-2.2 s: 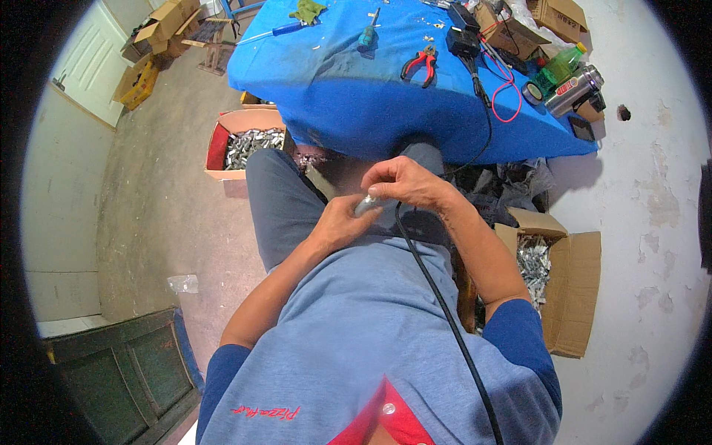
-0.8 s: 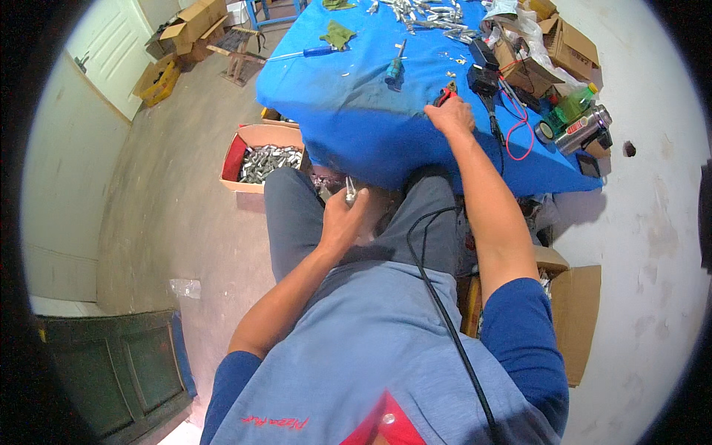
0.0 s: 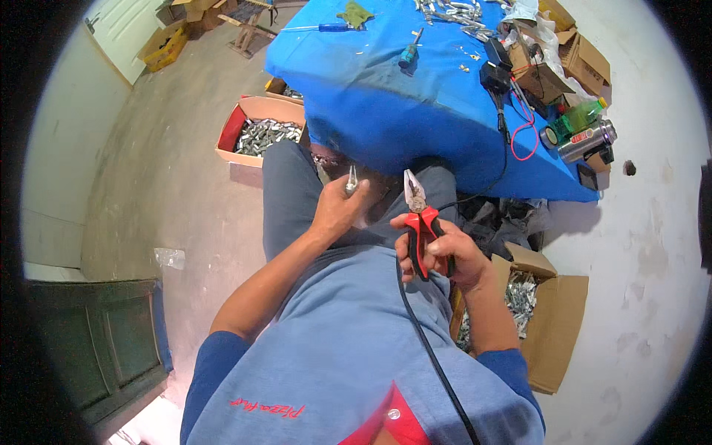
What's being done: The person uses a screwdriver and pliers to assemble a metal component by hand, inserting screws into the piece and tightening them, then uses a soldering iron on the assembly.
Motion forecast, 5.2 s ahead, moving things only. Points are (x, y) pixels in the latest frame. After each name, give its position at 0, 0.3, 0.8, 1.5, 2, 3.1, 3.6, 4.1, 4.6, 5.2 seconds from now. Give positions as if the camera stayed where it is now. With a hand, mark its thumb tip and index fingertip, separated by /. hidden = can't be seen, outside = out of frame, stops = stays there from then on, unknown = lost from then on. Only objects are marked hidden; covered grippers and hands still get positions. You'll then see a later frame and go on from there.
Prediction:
red and black pliers: (422, 220) (443, 186) (384, 214) (383, 210) (387, 210) (415, 200) (395, 206) (389, 206) (404, 192) (391, 200)
left hand: (365, 183)/(356, 197) (363, 186)/(359, 195) (360, 186)/(353, 199) (361, 188)/(355, 198) (364, 192)/(360, 198) (367, 191)/(357, 207) (367, 195)/(363, 197) (365, 198)/(366, 198) (369, 190)/(362, 204) (369, 198)/(365, 197)
right hand: (438, 244)/(400, 221) (455, 207)/(410, 192) (414, 244)/(384, 231) (416, 237)/(393, 230) (418, 236)/(391, 229) (431, 227)/(418, 224) (415, 232)/(413, 213) (407, 235)/(404, 226) (416, 227)/(406, 217) (407, 228)/(407, 206)

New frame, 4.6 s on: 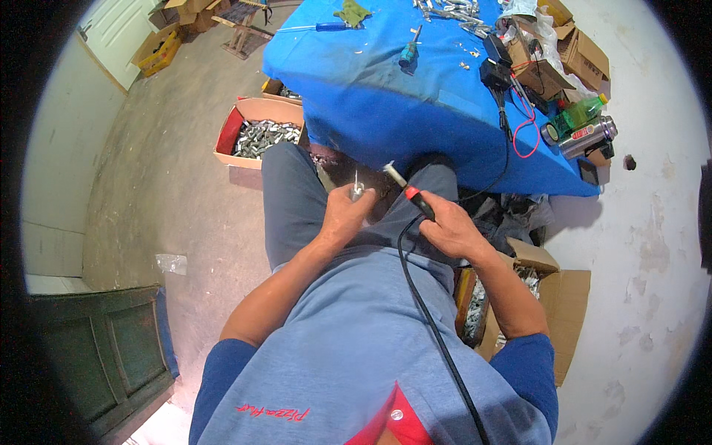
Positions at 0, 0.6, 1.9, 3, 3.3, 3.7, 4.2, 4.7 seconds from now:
red and black pliers: (413, 195) (399, 202) (394, 201) (422, 250) (422, 176) (409, 217) (409, 214) (413, 207)
silver metal lock cylinder: (356, 191) (367, 193) (356, 189) (369, 200) (346, 197) (350, 195) (373, 205) (365, 194)
left hand: (375, 192)/(369, 206) (375, 199)/(370, 197) (374, 199)/(365, 209) (388, 218)/(381, 226) (369, 206)/(352, 214) (374, 200)/(362, 211) (390, 214)/(391, 220) (386, 206)/(372, 212)
right hand: (423, 229)/(413, 218) (414, 229)/(414, 207) (406, 221)/(399, 212) (435, 264)/(411, 261) (429, 198)/(415, 188) (427, 243)/(415, 238) (430, 237)/(408, 235) (436, 229)/(430, 219)

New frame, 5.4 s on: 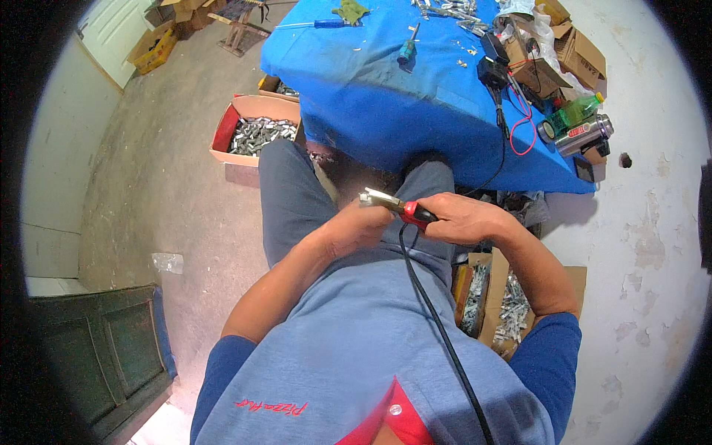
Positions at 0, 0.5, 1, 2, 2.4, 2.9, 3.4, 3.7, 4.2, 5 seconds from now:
red and black pliers: (409, 211) (417, 195) (410, 199) (414, 221) (419, 211) (412, 209) (410, 203) (405, 211) (411, 219) (411, 205)
right hand: (431, 231)/(424, 219) (437, 217)/(429, 202) (431, 211)/(426, 193) (432, 239)/(424, 227) (441, 229)/(431, 209) (432, 228)/(419, 203) (432, 216)/(426, 189) (427, 223)/(426, 210) (425, 240)/(418, 226) (432, 218)/(426, 193)

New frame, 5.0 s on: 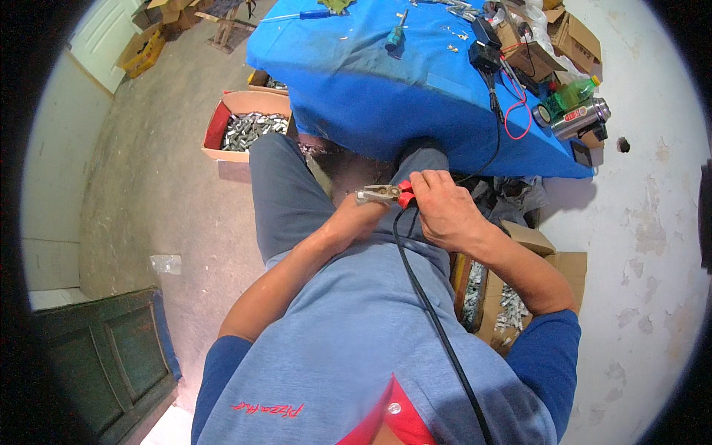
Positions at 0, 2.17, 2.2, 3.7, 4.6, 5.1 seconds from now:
red and black pliers: (405, 194) (383, 182) (384, 183) (413, 227) (401, 226) (403, 229)
left hand: (386, 209)/(385, 208) (396, 223)/(374, 233) (396, 224)/(375, 233) (378, 196)/(375, 211) stops
right hand: (427, 206)/(419, 180) (373, 210)/(368, 198) (374, 210)/(369, 198) (434, 260)/(402, 243) (426, 249)/(402, 249) (424, 246)/(403, 252)

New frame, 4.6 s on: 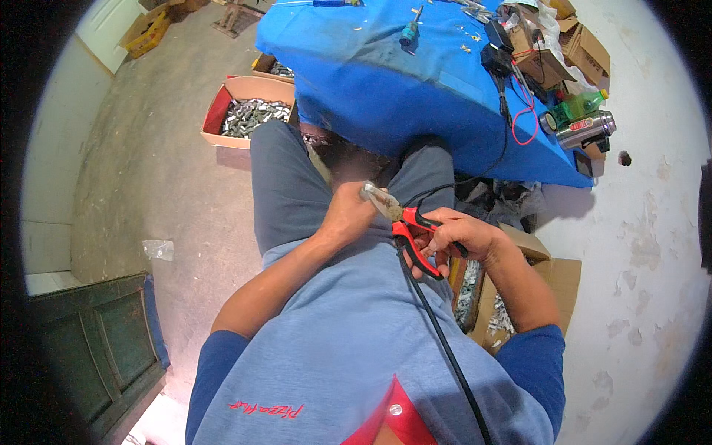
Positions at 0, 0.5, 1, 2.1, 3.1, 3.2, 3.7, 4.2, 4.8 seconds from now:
red and black pliers: (407, 225) (409, 227) (392, 244) (408, 208) (407, 212) (408, 215) (412, 225) (416, 222) (404, 211)
silver metal lock cylinder: (366, 191) (368, 195) (386, 197) (364, 199) (368, 209) (368, 211) (372, 219) (377, 224) (384, 224)
left hand: (386, 191)/(381, 206) (384, 195)/(376, 208) (399, 188)/(384, 205) (390, 214)/(382, 223) (394, 228)/(377, 233) (395, 229)/(378, 235) (394, 237)/(395, 240) (400, 238)/(392, 244) (403, 244)/(409, 235)
right hand: (432, 250)/(407, 247) (430, 246)/(407, 250) (421, 256)/(390, 266) (430, 230)/(416, 199) (419, 229)/(413, 203) (420, 232)/(412, 207) (425, 241)/(415, 217) (426, 236)/(417, 216) (386, 230)/(388, 208)

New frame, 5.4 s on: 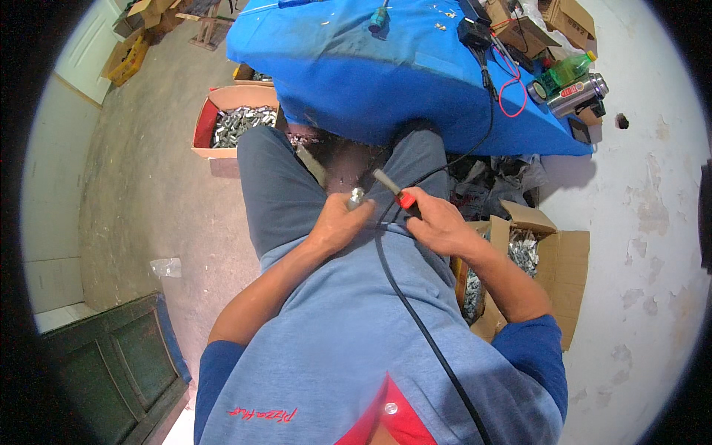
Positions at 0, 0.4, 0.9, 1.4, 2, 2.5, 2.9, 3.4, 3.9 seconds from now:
red and black pliers: (406, 199) (397, 207) (392, 205) (392, 205) (395, 204) (390, 203) (392, 202) (391, 206) (393, 211)

